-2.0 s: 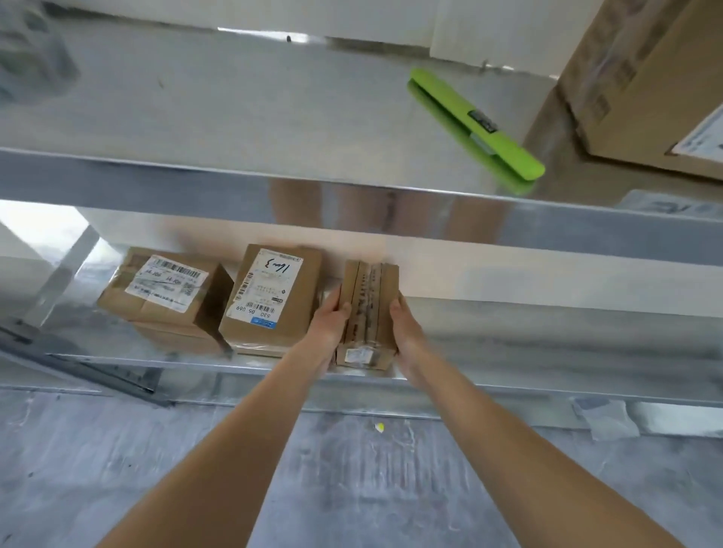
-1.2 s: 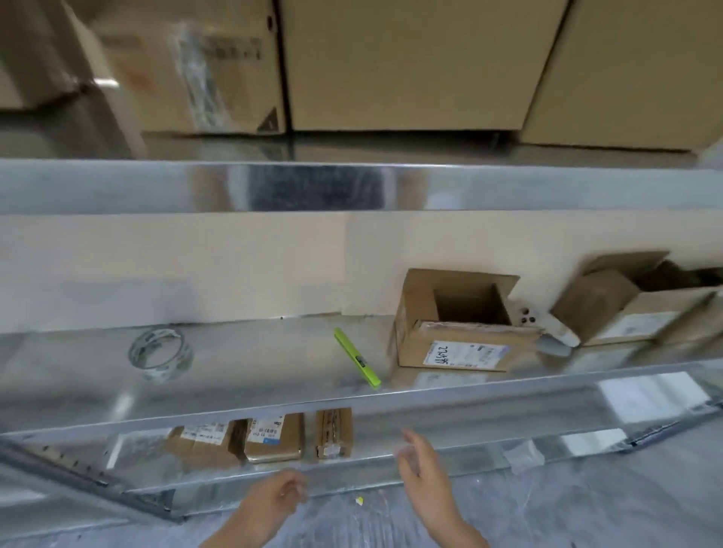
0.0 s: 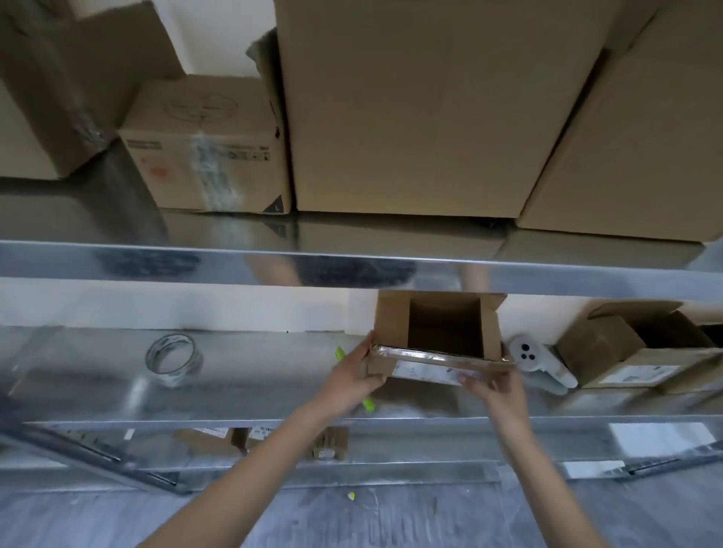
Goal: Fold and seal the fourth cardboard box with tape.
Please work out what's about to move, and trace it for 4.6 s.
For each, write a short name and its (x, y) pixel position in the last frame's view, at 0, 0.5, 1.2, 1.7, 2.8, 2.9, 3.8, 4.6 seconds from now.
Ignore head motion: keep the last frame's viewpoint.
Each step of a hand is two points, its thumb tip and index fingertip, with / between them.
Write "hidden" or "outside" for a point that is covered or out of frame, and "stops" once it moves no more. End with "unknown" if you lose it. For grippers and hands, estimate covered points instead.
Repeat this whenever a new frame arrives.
cardboard box with flaps and white label: (438, 339) (271, 344) (257, 364) (261, 362) (254, 365) (255, 364) (248, 368) (248, 368)
roll of clear tape: (172, 356) (172, 356) (172, 356) (172, 356) (226, 343) (229, 346) (236, 355) (249, 353)
left hand: (388, 377)/(373, 330) (193, 372)/(191, 346) (180, 354)/(172, 372) (191, 346)/(190, 329) (200, 338)/(208, 337) (207, 340)/(216, 342) (222, 341)/(231, 342) (232, 338)/(242, 343)
right hand: (454, 379)/(478, 353) (273, 379)/(308, 341) (270, 370)/(282, 361) (280, 352)/(293, 294) (261, 351)/(255, 342) (261, 353)/(256, 344) (225, 311)/(228, 329) (256, 318)/(247, 319)

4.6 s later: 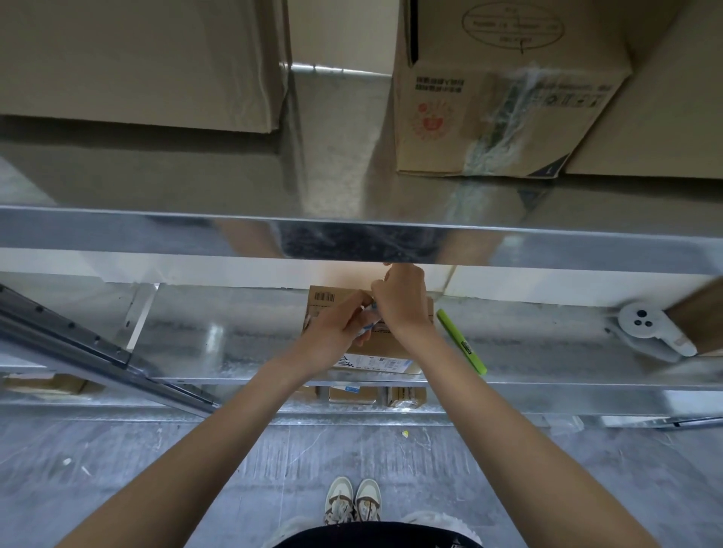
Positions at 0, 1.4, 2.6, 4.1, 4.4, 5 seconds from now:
roll of clear tape: (368, 318) (361, 310) (365, 312) (364, 305) (354, 308) (378, 311)
left hand: (374, 307)/(378, 311) (362, 296)/(365, 308) (361, 303)/(370, 312) (344, 299)/(345, 299) (323, 306)/(333, 295) (350, 313)/(360, 290)
right hand: (385, 284)/(378, 285) (381, 274)/(381, 296) (394, 293)/(399, 279) (401, 309)/(397, 317) (405, 316)/(409, 324) (437, 318)/(444, 326)

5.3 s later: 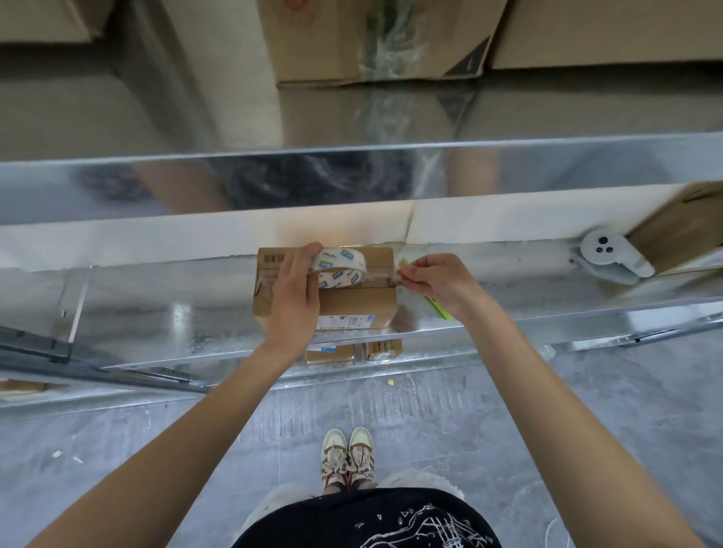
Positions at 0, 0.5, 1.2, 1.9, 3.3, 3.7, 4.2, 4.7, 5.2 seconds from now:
roll of clear tape: (337, 268) (342, 269) (339, 267) (341, 263) (304, 266) (240, 279) (221, 289) (231, 298) (237, 299)
left hand: (305, 273)/(316, 245) (309, 272)/(329, 244) (310, 267)/(327, 237) (330, 268)/(323, 233) (275, 273)/(276, 256) (194, 295)/(226, 251) (176, 293)/(231, 253) (188, 319)/(240, 268) (218, 342)/(245, 281)
right hand: (402, 271)/(404, 273) (399, 278)/(403, 280) (386, 283)/(393, 269) (352, 304)/(386, 271) (314, 305)/(367, 256) (316, 306)/(367, 255) (315, 307)/(367, 256) (314, 306)/(367, 255) (244, 324)/(293, 263)

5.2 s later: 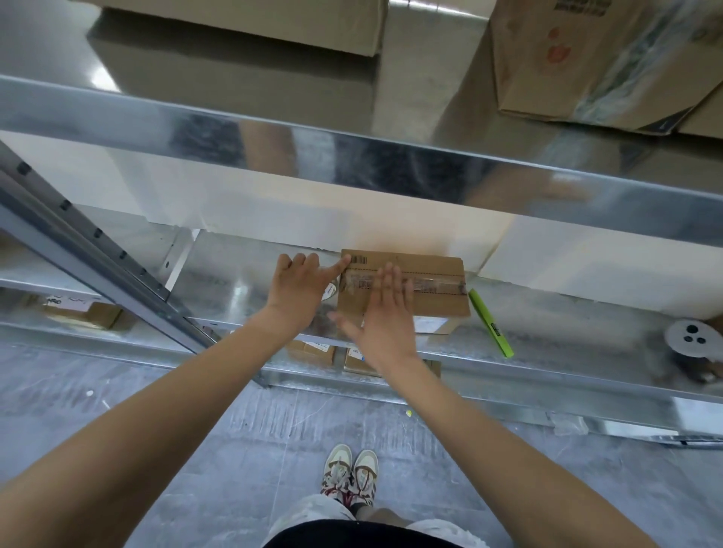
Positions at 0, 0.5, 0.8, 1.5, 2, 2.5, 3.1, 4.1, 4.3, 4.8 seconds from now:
cardboard box with flaps and white label: (403, 292) (403, 291) (408, 296) (404, 296) (402, 298) (398, 299) (384, 304) (393, 290) (395, 287) (412, 280)
roll of clear tape: (323, 287) (321, 287) (334, 341) (335, 370) (326, 385) (335, 383) (316, 364) (334, 313) (328, 305) (369, 307)
left hand: (298, 321)/(333, 273) (331, 283)/(335, 252) (330, 324)/(347, 292) (331, 352)/(334, 360) (324, 374)/(322, 397) (339, 374)/(339, 388) (321, 353)/(333, 326) (356, 291)/(364, 289) (353, 277)/(365, 280) (375, 279)/(386, 302)
right hand: (333, 309)/(382, 267) (336, 307)/(354, 269) (357, 344)/(364, 299) (359, 358)/(369, 301) (359, 353)/(368, 301) (368, 327)/(391, 344) (395, 300)/(375, 322) unknown

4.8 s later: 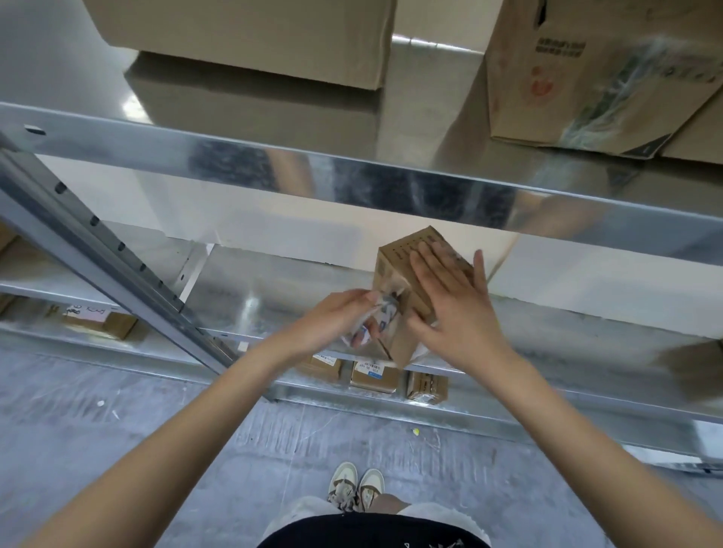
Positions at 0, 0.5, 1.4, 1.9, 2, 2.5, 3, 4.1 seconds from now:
cardboard box with flaps and white label: (416, 294) (424, 293) (426, 294) (427, 291) (429, 292) (422, 312) (420, 330) (419, 327)
roll of clear tape: (373, 320) (394, 359) (379, 373) (366, 377) (362, 380) (317, 323) (337, 317) (341, 325)
left hand: (378, 293)/(389, 314) (402, 346)/(405, 372) (389, 355)/(370, 387) (357, 371)/(350, 405) (351, 374)/(337, 405) (338, 315)/(332, 307) (357, 318)/(350, 307) (357, 326)/(355, 318)
right hand: (406, 308)/(416, 258) (431, 316)/(429, 252) (430, 315)/(432, 250) (431, 310)/(438, 252) (430, 311)/(437, 254) (461, 313)/(477, 289) (462, 330)/(464, 325) (470, 330)/(483, 322)

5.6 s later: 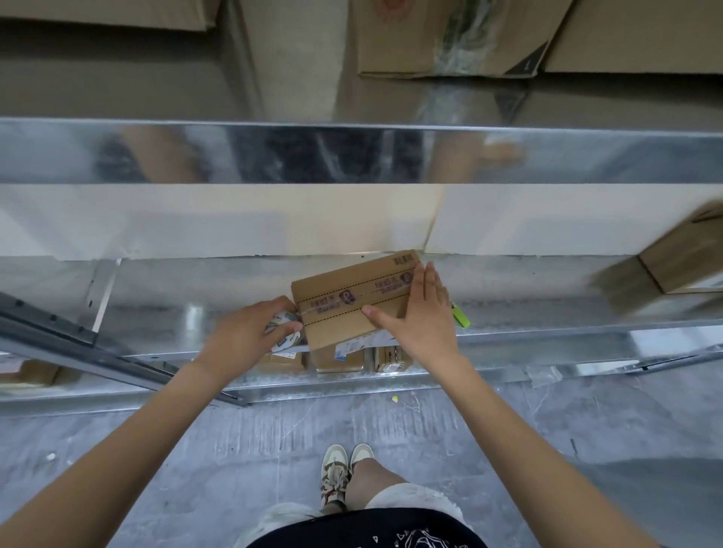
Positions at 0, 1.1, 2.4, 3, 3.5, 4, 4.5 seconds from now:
cardboard box with flaps and white label: (359, 303) (310, 285) (372, 258) (380, 260) stops
roll of clear tape: (285, 331) (298, 247) (337, 320) (348, 335) (342, 334) stops
green utility knife: (458, 314) (458, 314) (458, 314) (458, 314) (440, 286) (486, 275) (414, 262)
left hand: (297, 322)/(295, 317) (282, 245)/(275, 224) (370, 283)/(355, 221) (372, 294)/(356, 230) stops
right hand: (366, 304)/(423, 261) (314, 328)/(319, 218) (378, 287)/(382, 206) (398, 297)/(435, 207) (443, 298)/(445, 298) (465, 306)/(451, 302) (419, 287)/(433, 314)

